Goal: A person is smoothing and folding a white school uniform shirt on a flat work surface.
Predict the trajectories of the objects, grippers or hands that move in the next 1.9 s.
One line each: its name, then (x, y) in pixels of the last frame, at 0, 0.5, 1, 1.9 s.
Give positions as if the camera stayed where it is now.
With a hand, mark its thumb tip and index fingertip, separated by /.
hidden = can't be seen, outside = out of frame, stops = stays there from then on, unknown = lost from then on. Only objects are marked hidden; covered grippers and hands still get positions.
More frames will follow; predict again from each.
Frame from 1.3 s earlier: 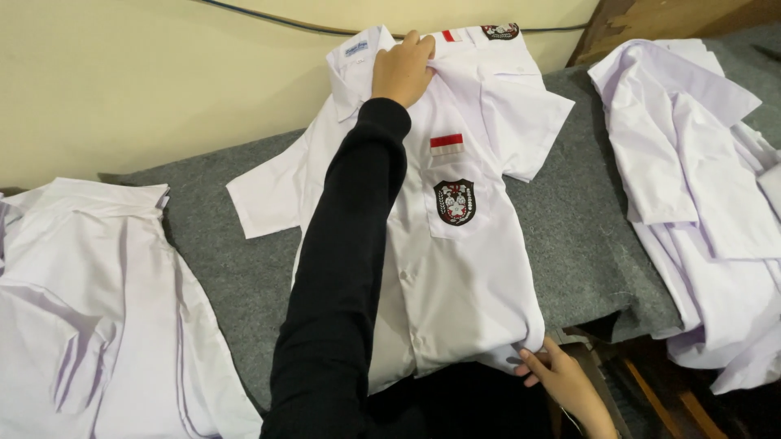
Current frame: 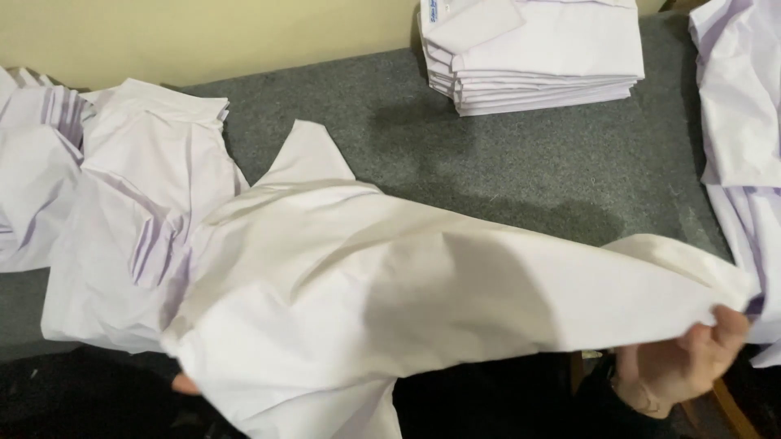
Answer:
white short-sleeved school uniform shirt: (409, 293) (425, 123) (460, 196) (459, 241)
left hand: (226, 207)/(201, 192) (238, 247)/(213, 210) (247, 309)/(233, 253) (288, 297)/(242, 293)

